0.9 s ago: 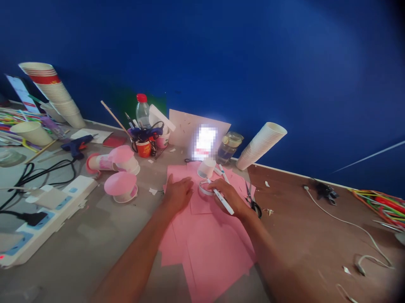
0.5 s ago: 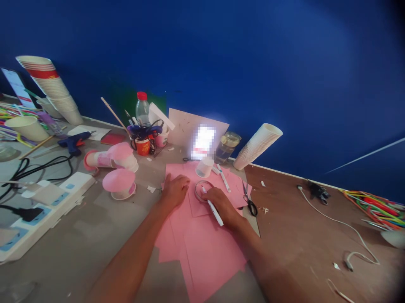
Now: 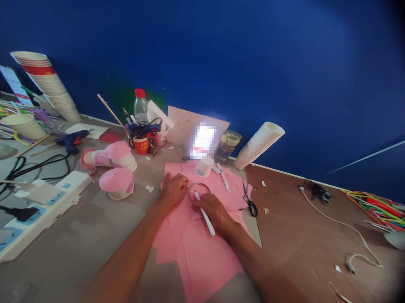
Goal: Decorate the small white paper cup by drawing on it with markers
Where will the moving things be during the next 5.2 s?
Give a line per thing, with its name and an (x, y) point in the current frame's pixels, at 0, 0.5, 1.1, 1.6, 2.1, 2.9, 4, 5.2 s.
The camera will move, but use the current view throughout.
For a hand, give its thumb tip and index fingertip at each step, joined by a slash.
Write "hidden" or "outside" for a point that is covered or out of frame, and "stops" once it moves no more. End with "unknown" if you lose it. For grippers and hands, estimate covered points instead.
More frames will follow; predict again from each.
white marker: (206, 218) (206, 218) (206, 217) (207, 215) (209, 213) (205, 200) (215, 208) (220, 206)
clear tape roll: (199, 194) (200, 195) (198, 193) (198, 194) (198, 194) (198, 194) (204, 201) (210, 202)
left hand: (185, 184)/(188, 185) (184, 182)/(188, 184) (184, 182)/(188, 184) (184, 182)/(188, 184) (184, 182)/(188, 184) (185, 182)/(188, 184) (187, 184)/(194, 179) (196, 199)/(197, 196)
right hand: (202, 207)/(193, 206) (202, 208)/(193, 208) (201, 207)/(193, 206) (203, 205)/(194, 202) (204, 203)/(196, 197) (193, 204)/(203, 182) (207, 215)/(203, 189) (219, 213)/(208, 189)

